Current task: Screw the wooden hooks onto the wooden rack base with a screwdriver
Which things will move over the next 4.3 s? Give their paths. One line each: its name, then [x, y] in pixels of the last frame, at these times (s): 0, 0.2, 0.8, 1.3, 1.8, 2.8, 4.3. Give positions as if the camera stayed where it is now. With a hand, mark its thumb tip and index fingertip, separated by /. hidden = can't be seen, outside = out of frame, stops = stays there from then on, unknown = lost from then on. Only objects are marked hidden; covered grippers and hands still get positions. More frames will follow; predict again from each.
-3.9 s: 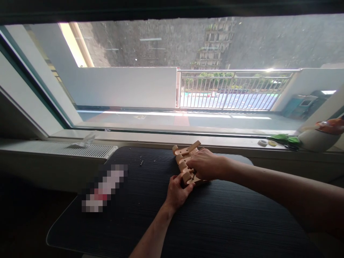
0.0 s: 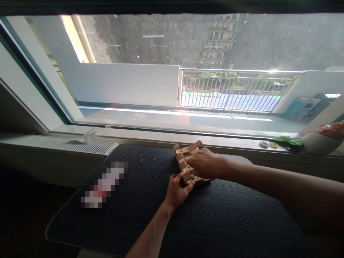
wooden rack with hooks: [189, 163] [189, 163] [189, 163] [193, 163] [193, 177] [183, 192] [175, 183]
black-handled screwdriver: hidden hidden [195, 158] [200, 173] [225, 192] [211, 203] [212, 200]
left hand: [192, 184]/[190, 176] [192, 184]/[191, 178] [192, 184]/[191, 176] [193, 184]/[192, 176] [163, 183]/[167, 179] [170, 200]/[164, 184] [168, 191]/[158, 178]
right hand: [194, 168]/[194, 168] [195, 171]/[194, 174] [197, 171]/[195, 171] [202, 169]/[205, 173] [230, 196]/[224, 190] [219, 214]/[212, 197] [216, 207]/[213, 196]

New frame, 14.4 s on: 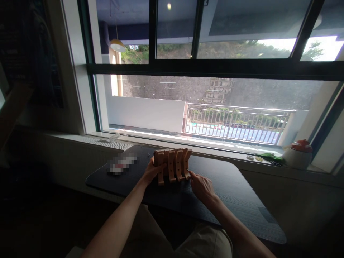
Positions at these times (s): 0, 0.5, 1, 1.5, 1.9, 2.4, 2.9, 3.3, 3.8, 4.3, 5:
right hand: [193, 179]/[189, 173] [190, 176]/[191, 172] [192, 177]/[188, 172] [191, 175]/[192, 172] [193, 177]/[192, 171] [195, 177]/[193, 175] [196, 176]/[195, 174] [195, 180]/[193, 178] [196, 180]/[195, 175] [195, 179]/[195, 177] [194, 179]/[192, 178]

